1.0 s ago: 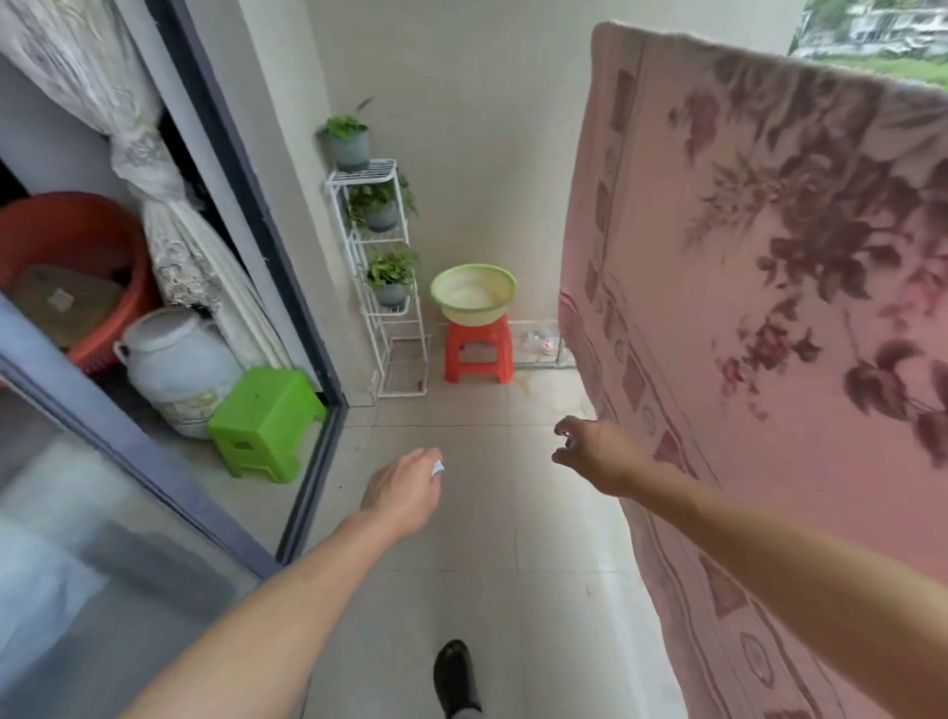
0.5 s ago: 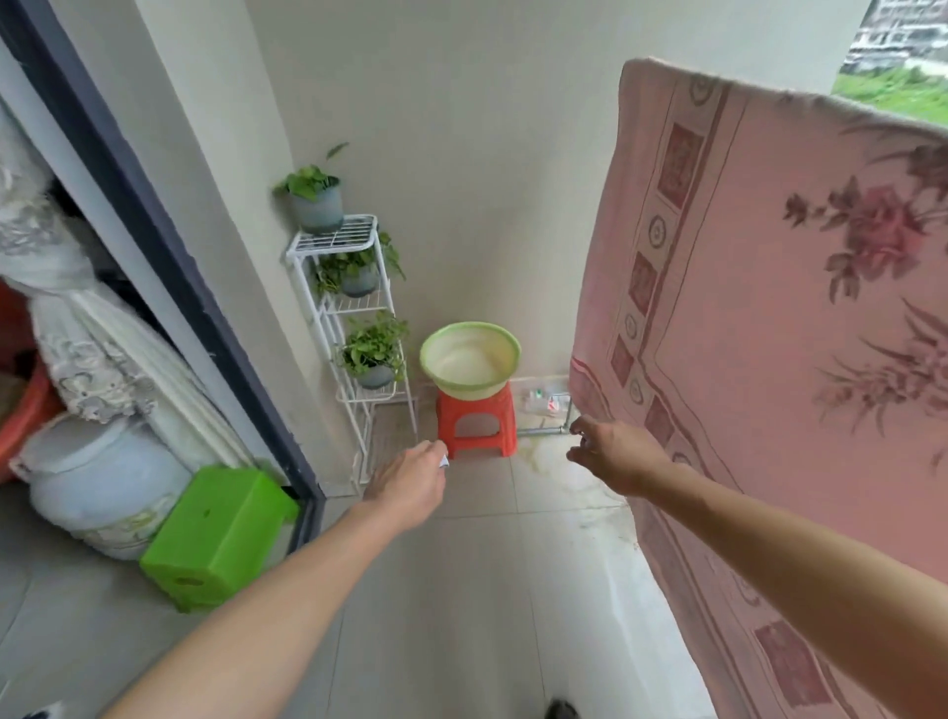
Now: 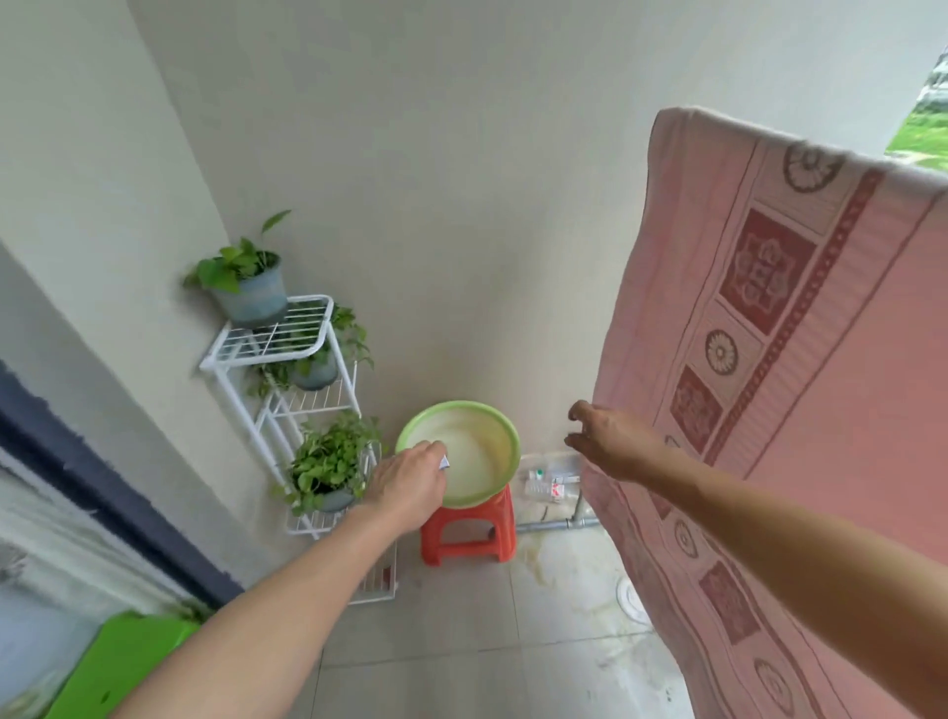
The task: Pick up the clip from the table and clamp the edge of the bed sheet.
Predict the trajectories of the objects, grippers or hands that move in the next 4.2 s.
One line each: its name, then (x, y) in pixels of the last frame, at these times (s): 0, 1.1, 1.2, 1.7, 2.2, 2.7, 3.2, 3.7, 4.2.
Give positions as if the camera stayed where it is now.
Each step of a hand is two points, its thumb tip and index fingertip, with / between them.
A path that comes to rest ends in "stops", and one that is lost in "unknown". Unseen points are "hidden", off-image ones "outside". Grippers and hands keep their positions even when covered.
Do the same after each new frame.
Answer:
gray clothes clip: hidden hidden (675, 114) (689, 75) (652, 142) (666, 174) (660, 168) stops
gray clothes clip: (444, 463) (586, 220) (605, 202) (634, 200) (643, 200) (642, 187) (586, 239) (572, 235) (605, 205)
pink patterned bed sheet: (778, 400) (629, 196) (623, 189) (647, 197) (638, 211) (632, 208) (621, 216) stops
left hand: (440, 464)/(442, 461) (594, 226)/(596, 224) (620, 206)/(620, 204) (667, 179)/(665, 187) (661, 190)/(663, 196) (659, 183)/(660, 188) (590, 227)/(598, 231) (569, 237)/(569, 231) (590, 294)/(597, 292)
right hand: (566, 433)/(574, 414) (665, 144)/(681, 126) (665, 139)/(665, 129) (657, 97)/(667, 85) (629, 138)/(635, 133) (645, 162)/(649, 156) (615, 131)/(628, 127) (569, 237)/(577, 244) (602, 210)/(618, 203)

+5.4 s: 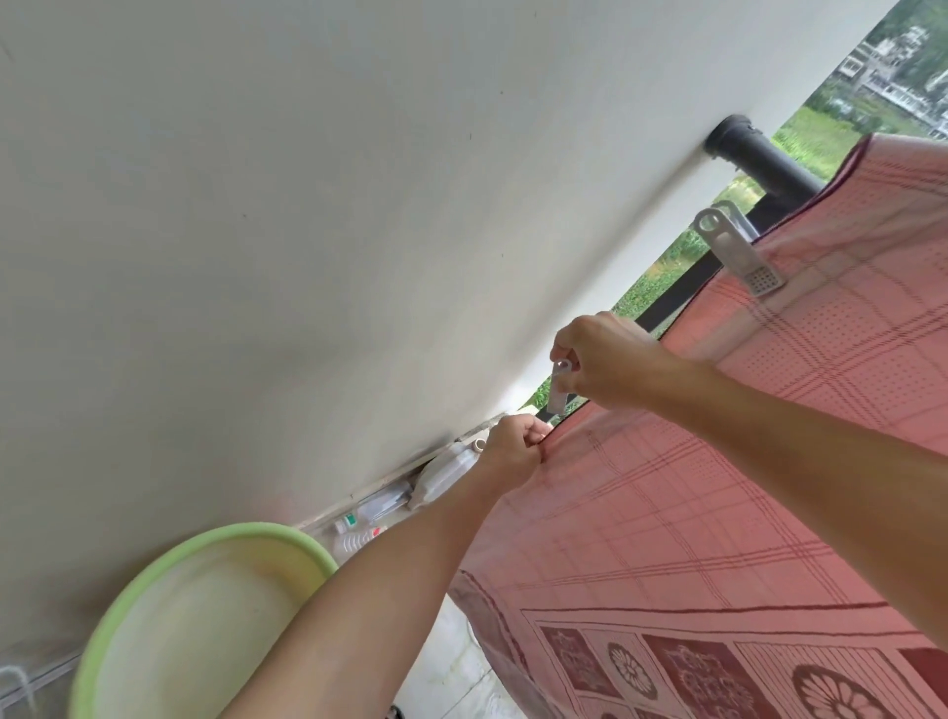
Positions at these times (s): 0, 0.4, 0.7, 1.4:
gray clothes clip: (558, 388) (547, 420) (544, 435) (567, 431)
pink patterned bed sheet: (726, 497) (699, 493) (695, 500) (879, 602)
left hand: (540, 451)/(544, 455) (520, 434)/(528, 441) (516, 444)/(523, 443) (451, 497)/(456, 500)
right hand: (557, 373)/(551, 359) (545, 397)/(541, 391) (538, 419)/(552, 402) (616, 502)/(611, 488)

